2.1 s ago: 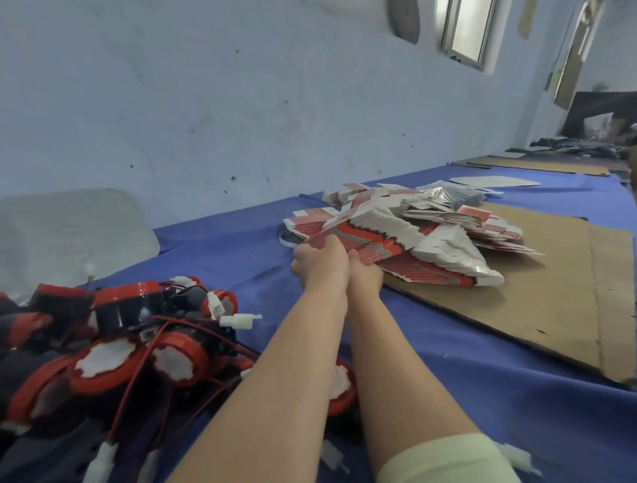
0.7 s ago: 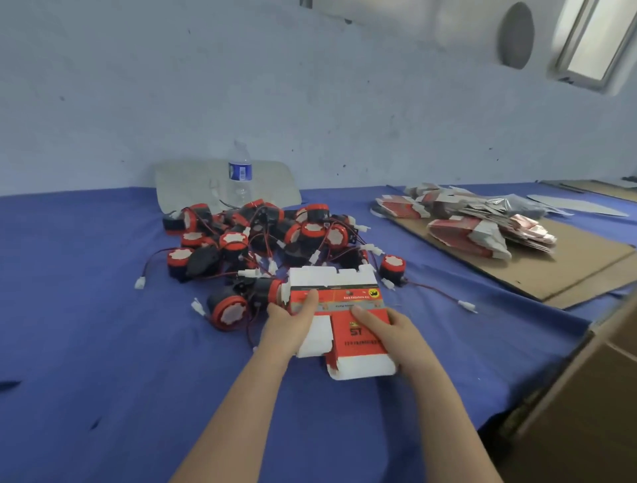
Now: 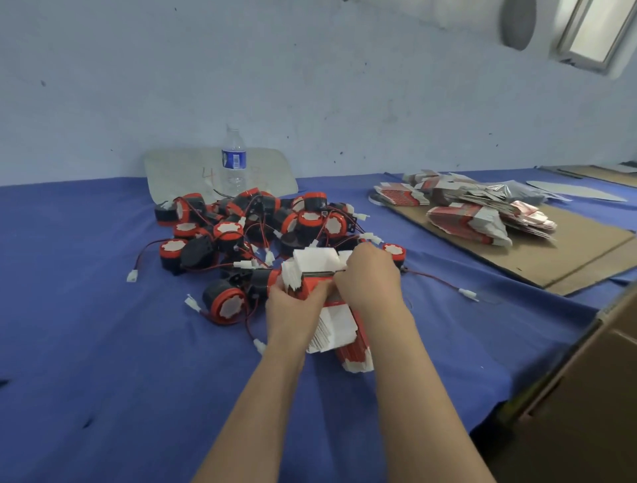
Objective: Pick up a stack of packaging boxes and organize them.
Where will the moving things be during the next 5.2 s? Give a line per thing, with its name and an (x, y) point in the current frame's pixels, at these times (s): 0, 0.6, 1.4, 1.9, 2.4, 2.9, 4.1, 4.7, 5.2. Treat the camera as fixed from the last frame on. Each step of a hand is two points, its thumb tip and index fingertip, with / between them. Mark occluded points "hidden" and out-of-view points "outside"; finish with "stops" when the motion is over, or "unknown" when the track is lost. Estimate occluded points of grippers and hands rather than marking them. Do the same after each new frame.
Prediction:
stack of flat red and white boxes: (326, 304) (319, 258) (334, 281) (340, 296) (322, 290) (308, 291) (322, 312) (294, 283) (288, 269)
thin rubber band: hidden hidden (399, 300) (399, 300) (399, 300) (399, 300) hidden hidden (385, 314)
thin rubber band: hidden hidden (387, 252) (372, 235) hidden hidden hidden hidden hidden
left hand: (331, 283)/(313, 276) (344, 277)/(294, 235) (327, 315)/(311, 273) (330, 331)/(325, 281) (313, 317)/(304, 265) (304, 307)/(277, 254) (295, 323)/(285, 269) (266, 286)/(263, 269) (264, 267)/(247, 259)
right hand: (350, 271)/(356, 273) (352, 255)/(358, 270) (380, 209)/(384, 222) (370, 201)/(374, 210) (387, 232)/(395, 244) (386, 227)/(405, 237) (370, 179)/(379, 196) (364, 305)/(368, 313) (393, 304)/(385, 299)

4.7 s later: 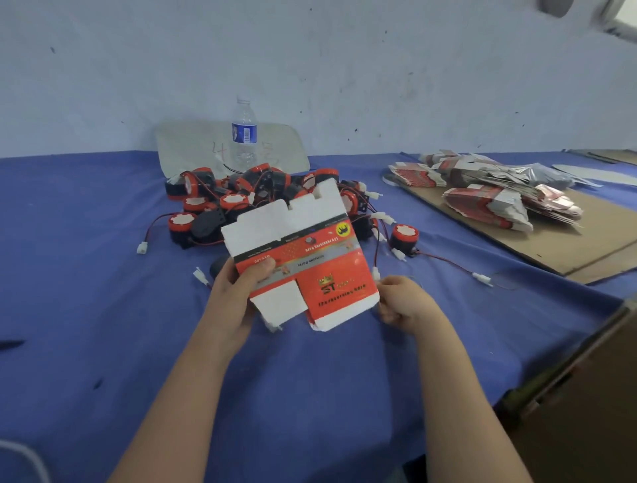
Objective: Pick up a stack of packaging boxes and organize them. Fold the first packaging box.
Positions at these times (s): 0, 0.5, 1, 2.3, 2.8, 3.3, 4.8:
stack of flat red and white boxes: (301, 259) (296, 245) (304, 252) (360, 278) (333, 276) (340, 272) (328, 285)
thin rubber band: hidden (394, 294) hidden hidden (434, 280) stops
left hand: (272, 260)/(270, 245) (271, 242)/(254, 233) (285, 247)/(265, 242) (341, 255)/(341, 260) (310, 247)/(313, 254) (318, 244)/(324, 250) (113, 213)/(88, 224)
right hand: (372, 286)/(376, 293) (402, 285)/(395, 280) (386, 260)/(380, 278) (450, 265)/(447, 278) (346, 252)/(351, 267) (352, 244)/(355, 263) (215, 204)/(209, 236)

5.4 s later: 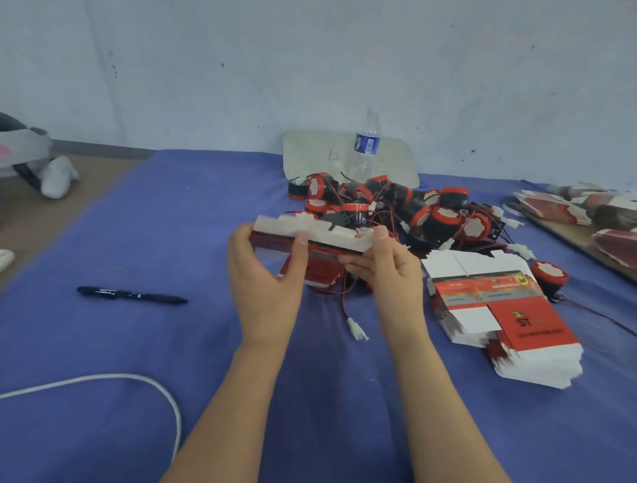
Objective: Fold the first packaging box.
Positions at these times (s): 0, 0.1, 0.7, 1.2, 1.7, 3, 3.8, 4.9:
single red and white packaging box: (315, 247) (310, 251) (314, 262) (337, 242) (351, 245) (310, 251) (332, 261) (325, 269)
left hand: (298, 233)/(266, 225) (296, 235)/(267, 236) (315, 252)/(286, 220) (319, 264)/(337, 213) (357, 260)/(333, 212) (291, 234)/(286, 233) (338, 267)/(333, 224) (287, 246)/(307, 227)
right hand: (376, 229)/(348, 237) (364, 241)/(344, 236) (336, 265)/(316, 262) (367, 251)/(350, 248) (382, 249)/(380, 209) (334, 269)/(330, 227) (342, 262)/(332, 228) (336, 267)/(337, 244)

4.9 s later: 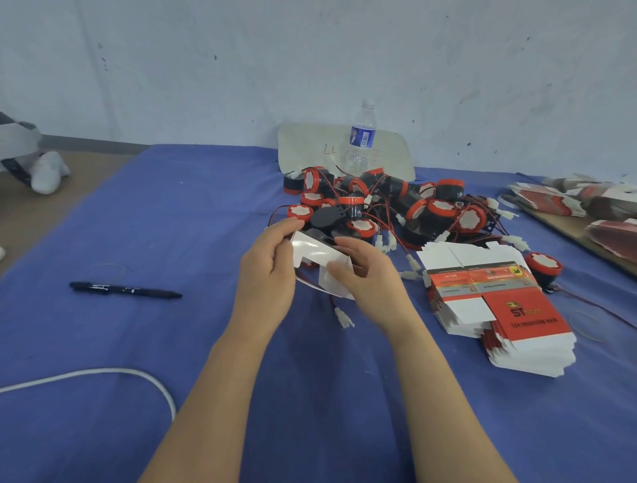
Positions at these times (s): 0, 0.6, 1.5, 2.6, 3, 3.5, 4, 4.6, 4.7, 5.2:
single red and white packaging box: (320, 262) (318, 255) (314, 249) (313, 260) (309, 239) (327, 249) (336, 243) (314, 250) (313, 254) (305, 239)
left hand: (282, 238)/(302, 220) (292, 237)/(292, 201) (287, 244)/(297, 200) (300, 262)/(301, 233) (287, 242)/(295, 212) (303, 254)/(306, 204) (325, 250)/(343, 256) (309, 247)/(272, 214) (305, 253)/(277, 220) (297, 237)/(284, 213)
right hand: (331, 260)/(333, 236) (344, 245)/(338, 231) (327, 254)/(334, 224) (334, 262)/(333, 226) (330, 238)/(328, 216) (336, 256)/(342, 222) (345, 250)/(348, 223) (321, 250)/(332, 220) (319, 256)/(329, 223) (336, 240)/(333, 213)

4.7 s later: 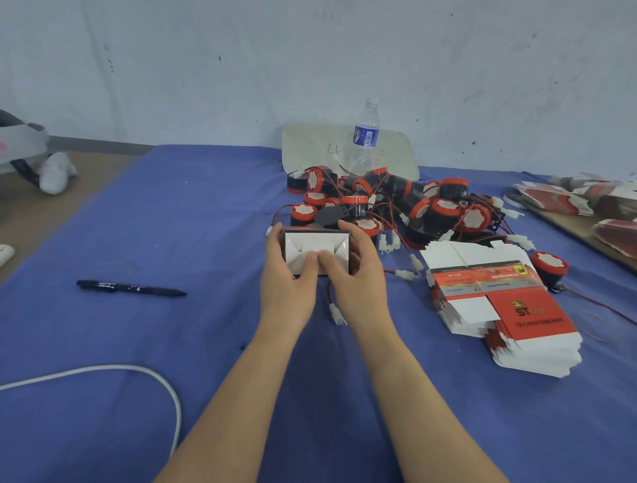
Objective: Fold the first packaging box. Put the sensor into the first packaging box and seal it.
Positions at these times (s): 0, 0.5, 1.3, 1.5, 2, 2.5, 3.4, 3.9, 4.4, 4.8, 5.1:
single red and white packaging box: (317, 253) (308, 238) (299, 253) (273, 256) (284, 266) (282, 272) (287, 294) (270, 252) (285, 251) (261, 261) (261, 244)
red and black wired sensor: hidden hidden (363, 270) (363, 270) (363, 270) (363, 270) (363, 270) (363, 270) (363, 270) (356, 268) (361, 233)
left hand: (308, 252)/(281, 219) (301, 236)/(287, 212) (271, 231)/(262, 230) (250, 253)/(246, 236) (250, 268)/(258, 277) (248, 275)/(254, 253) (252, 256)/(254, 257) (234, 228)/(269, 234) (243, 228)/(286, 216) (274, 261)/(236, 244) (279, 271)/(251, 250)
right hand: (322, 254)/(333, 222) (339, 239)/(336, 212) (287, 295)/(270, 290) (260, 292)/(252, 291) (293, 271)/(303, 252) (299, 268)/(311, 275) (303, 253)/(304, 270) (317, 239)/(299, 249) (321, 243)/(305, 258) (340, 275)/(370, 245) (340, 235)/(374, 215)

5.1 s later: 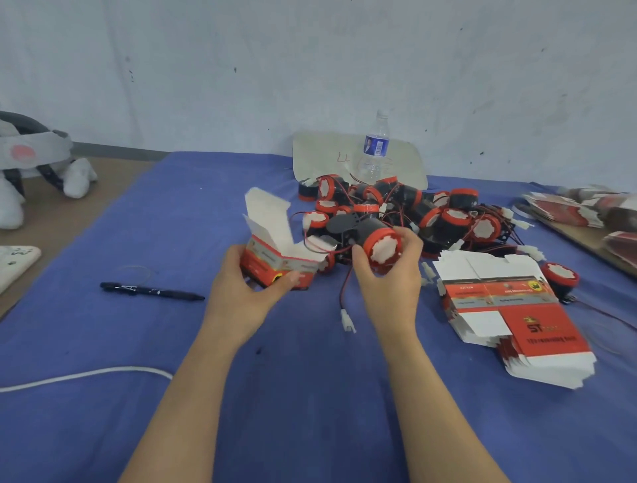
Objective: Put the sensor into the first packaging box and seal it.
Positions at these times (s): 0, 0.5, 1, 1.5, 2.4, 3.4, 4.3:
single red and white packaging box: (279, 251) (305, 283) (288, 283) (294, 286) (306, 296) stops
red and black wired sensor: (378, 242) (429, 215) (298, 278) (290, 287) (293, 298) stops
left hand: (296, 277)/(269, 256) (313, 315)/(292, 284) (319, 313)/(301, 295) (308, 287)/(312, 277) (311, 289)/(293, 284) (311, 285)/(293, 278) (309, 288)/(292, 279)
right hand: (355, 243)/(388, 224) (419, 215)/(440, 205) (289, 292)/(290, 260) (310, 272)/(300, 270) (365, 265)/(353, 260) (319, 273)/(314, 266) (335, 272)/(330, 264)

